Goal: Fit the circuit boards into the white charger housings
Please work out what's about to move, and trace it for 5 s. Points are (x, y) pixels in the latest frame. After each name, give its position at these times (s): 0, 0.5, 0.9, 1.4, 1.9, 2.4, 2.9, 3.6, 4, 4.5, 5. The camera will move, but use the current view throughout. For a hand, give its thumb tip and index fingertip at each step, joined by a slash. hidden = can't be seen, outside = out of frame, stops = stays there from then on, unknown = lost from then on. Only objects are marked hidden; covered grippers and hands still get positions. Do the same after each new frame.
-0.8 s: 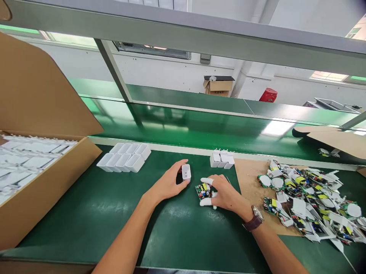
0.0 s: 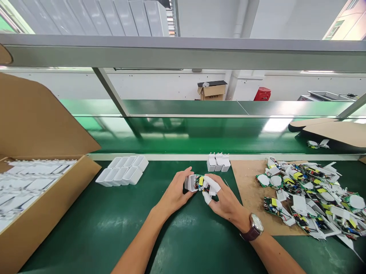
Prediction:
white charger housing: (191, 183) (191, 184) (192, 184) (192, 185) (195, 186) (190, 190) (189, 190) (194, 184) (197, 188) stops
left hand: (193, 189)/(192, 169) (193, 190)/(195, 171) (193, 190)/(195, 170) (194, 191)/(195, 170) (196, 194)/(199, 172) (195, 192)/(197, 172) (191, 189)/(194, 180) (190, 174)/(194, 175) (197, 187)/(199, 174) (193, 179)/(198, 174) (196, 183)/(198, 180)
right hand: (209, 192)/(204, 176) (210, 195)/(202, 176) (210, 196)/(202, 175) (210, 194)/(204, 173) (206, 197)/(201, 177) (205, 193)/(197, 183) (204, 195)/(195, 185) (202, 196)/(196, 184) (204, 194)/(196, 185) (203, 196)/(194, 190) (204, 194)/(195, 186)

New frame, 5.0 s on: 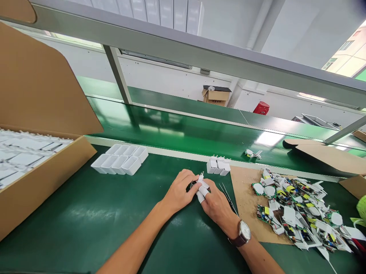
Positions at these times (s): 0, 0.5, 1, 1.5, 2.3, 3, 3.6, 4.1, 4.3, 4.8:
left hand: (199, 183)/(201, 180) (194, 178)/(198, 175) (199, 179)/(200, 181) (185, 171)/(189, 168) (204, 195)/(198, 168) (204, 190)/(201, 170) (205, 192)/(197, 170) (206, 191)/(196, 168) (206, 191)/(196, 169) (194, 184)/(196, 173)
right hand: (203, 195)/(196, 186) (205, 193)/(198, 189) (208, 195)/(202, 195) (204, 190)/(196, 184) (204, 186)/(202, 180) (209, 183)/(204, 181) (211, 182)/(203, 180) (208, 183)/(200, 184) (208, 184)/(200, 184) (205, 188)/(206, 174)

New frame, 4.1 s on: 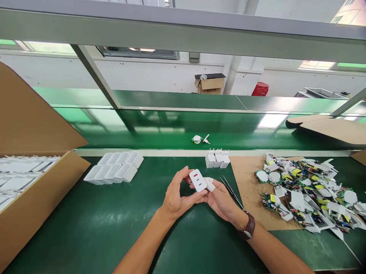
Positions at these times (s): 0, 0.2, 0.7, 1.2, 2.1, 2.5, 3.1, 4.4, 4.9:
white charger housing: (198, 180) (198, 181) (197, 181) (200, 183) (204, 162) stops
white charger housing: (126, 173) (126, 173) (126, 173) (126, 173) (126, 173) (126, 173) (126, 173) (181, 181) (180, 178)
circuit board with white plug cap: (197, 139) (197, 139) (197, 139) (197, 139) (197, 139) (170, 140) (206, 198) (195, 188) (200, 182)
left hand: (203, 190)/(187, 167) (203, 190)/(187, 168) (192, 182)/(192, 170) (202, 190)/(202, 184) (199, 155)/(199, 154) (169, 135)/(165, 133) (189, 172)/(182, 178) (187, 189)/(183, 174) (176, 185)/(188, 172)
right hand: (204, 181)/(196, 182) (204, 181)/(196, 182) (203, 185)/(203, 170) (198, 195)/(201, 168) (203, 193)/(199, 182) (204, 194)/(200, 189) (201, 195)/(199, 189) (207, 191)/(199, 177) (208, 188)/(203, 174)

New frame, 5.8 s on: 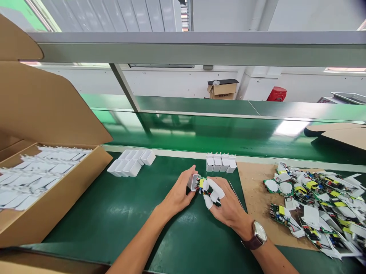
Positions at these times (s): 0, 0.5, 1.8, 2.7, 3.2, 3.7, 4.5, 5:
white charger housing: (194, 183) (194, 183) (202, 187) (197, 193) (198, 188) (194, 184) (200, 185) (199, 190)
left hand: (193, 189)/(195, 168) (193, 189)/(194, 167) (199, 195)/(199, 169) (196, 186)/(195, 186) (195, 178)/(191, 187) (181, 170)/(184, 180) (192, 180)/(190, 179) (207, 197)/(197, 175)
right hand: (211, 194)/(207, 179) (211, 195)/(207, 176) (204, 197)/(206, 178) (204, 196)/(200, 183) (206, 196)/(195, 188) (204, 191)/(193, 181) (207, 190)/(198, 181) (206, 185)/(204, 189)

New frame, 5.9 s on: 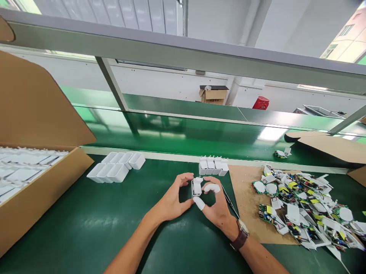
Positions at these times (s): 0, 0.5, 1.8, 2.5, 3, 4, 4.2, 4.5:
white charger housing: (197, 188) (197, 188) (195, 188) (189, 188) (195, 166) stops
white charger housing: (137, 161) (137, 161) (137, 161) (137, 161) (137, 161) (178, 180) (183, 183) (183, 183)
circuit board with white plug cap: (281, 154) (281, 154) (281, 154) (281, 154) (281, 154) (239, 152) (232, 151) (230, 145)
left hand: (193, 197)/(193, 180) (195, 198)/(196, 174) (196, 196)/(193, 172) (193, 194)/(189, 191) (195, 171)/(195, 170) (185, 188)/(181, 180) (187, 193)/(185, 185) (182, 195)/(181, 170)
right hand: (199, 197)/(203, 189) (198, 198)/(204, 185) (204, 192)/(206, 177) (196, 202)/(197, 183) (199, 204)/(196, 196) (239, 158)/(240, 146) (235, 155)/(233, 145) (233, 149)/(231, 144)

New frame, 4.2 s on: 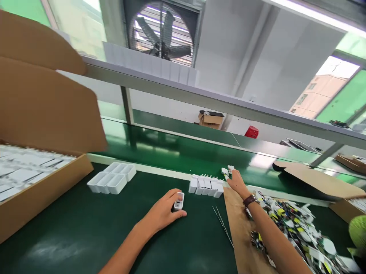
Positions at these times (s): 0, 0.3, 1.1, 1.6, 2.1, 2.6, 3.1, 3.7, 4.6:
white charger housing: (179, 201) (177, 200) (175, 202) (177, 200) (184, 209) stops
circuit board with white plug cap: (226, 173) (225, 167) (190, 221) (196, 211) (206, 198) (198, 204) stops
left hand: (183, 211)/(181, 202) (179, 213)/(180, 186) (177, 211)/(176, 188) (176, 209)/(176, 185) (185, 221)/(187, 201) (183, 214)/(190, 195) (185, 215)/(189, 199) stops
right hand: (229, 177)/(227, 167) (227, 171)/(226, 166) (196, 225)/(191, 205) (202, 222)/(197, 204) (207, 212)/(209, 197) (202, 220)/(200, 201) stops

